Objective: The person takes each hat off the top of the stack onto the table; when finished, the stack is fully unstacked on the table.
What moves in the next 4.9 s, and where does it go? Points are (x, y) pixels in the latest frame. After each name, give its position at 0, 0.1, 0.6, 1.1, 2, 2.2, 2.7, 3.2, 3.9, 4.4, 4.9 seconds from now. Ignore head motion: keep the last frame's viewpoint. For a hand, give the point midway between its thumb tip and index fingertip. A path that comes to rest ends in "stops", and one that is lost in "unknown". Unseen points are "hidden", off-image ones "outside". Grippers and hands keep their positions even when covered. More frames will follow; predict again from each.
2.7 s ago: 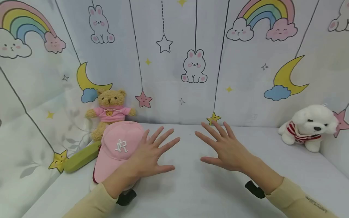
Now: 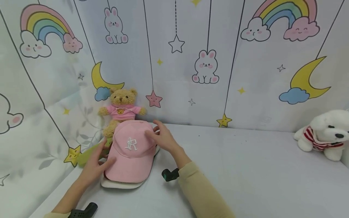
pink baseball cap: (131, 151) (131, 151) (131, 151) (131, 152) (134, 147) (135, 146) (137, 138) (157, 129) (193, 126) (217, 130) (240, 133)
left hand: (111, 148) (112, 148) (114, 152) (114, 152) (115, 150) (115, 149) (117, 141) (136, 132) (173, 130) (199, 133) (223, 135)
right hand: (150, 126) (149, 128) (148, 132) (147, 132) (148, 125) (149, 123) (154, 116) (171, 107) (208, 104) (233, 108) (258, 112)

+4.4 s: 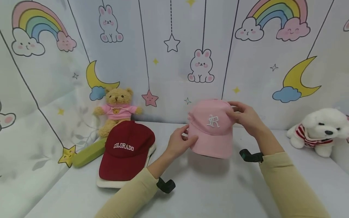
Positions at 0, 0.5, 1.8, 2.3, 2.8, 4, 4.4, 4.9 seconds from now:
pink baseball cap: (212, 128) (234, 131) (256, 142) (258, 144) (258, 144) (260, 143) (264, 144) (265, 144)
left hand: (195, 131) (218, 134) (245, 151) unknown
right hand: (228, 107) (252, 110) (276, 125) (278, 127) (280, 127) (284, 127) (290, 128) (289, 125)

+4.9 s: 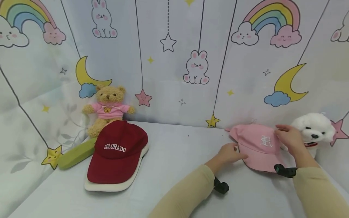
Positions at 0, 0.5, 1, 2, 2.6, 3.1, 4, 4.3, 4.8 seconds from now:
dark red Colorado cap: (116, 152) (116, 152) (116, 152) (116, 152) (116, 152) (116, 152) (116, 152) (116, 151) (116, 144)
left hand: (245, 153) (233, 142) (221, 132) (155, 123) (113, 133) (93, 142) (96, 156) (97, 155) (96, 148)
right hand: (280, 128) (259, 113) (231, 104) (181, 105) (153, 116) (135, 125) (136, 135) (135, 134) (137, 126)

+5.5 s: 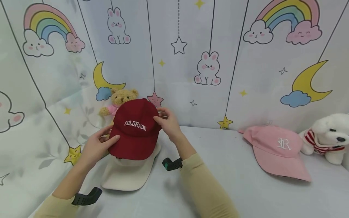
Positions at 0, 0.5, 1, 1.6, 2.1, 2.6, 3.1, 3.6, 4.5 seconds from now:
dark red Colorado cap: (135, 129) (159, 123) (186, 125) (209, 129) (223, 134) (229, 138) (232, 142) stops
left hand: (116, 131) (141, 126) (170, 130) (195, 134) (210, 139) (217, 145) (221, 149) (221, 152) (214, 146)
right hand: (156, 114) (178, 108) (204, 109) (228, 113) (241, 118) (247, 123) (249, 127) (250, 128) (235, 134)

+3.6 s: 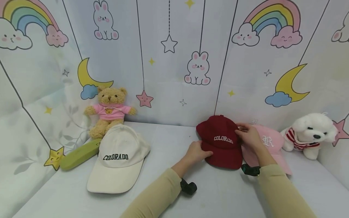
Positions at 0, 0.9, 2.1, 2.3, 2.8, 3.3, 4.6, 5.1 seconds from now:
left hand: (211, 150) (204, 145) (191, 142) (187, 140) (180, 134) (173, 131) (112, 140) (97, 150)
right hand: (237, 127) (223, 133) (238, 131) (249, 131) (261, 139) (255, 134) (158, 126) (138, 127)

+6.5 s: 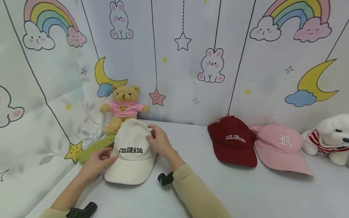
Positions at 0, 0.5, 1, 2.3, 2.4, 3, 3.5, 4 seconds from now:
white Colorado cap: (131, 151) (134, 145) (143, 135) (187, 136) (187, 137) (191, 141) stops
left hand: (115, 153) (117, 147) (126, 135) (171, 137) (172, 138) (177, 144) (177, 144) (174, 137)
right hand: (148, 131) (150, 125) (162, 115) (203, 119) (204, 120) (206, 125) (204, 124) (186, 138)

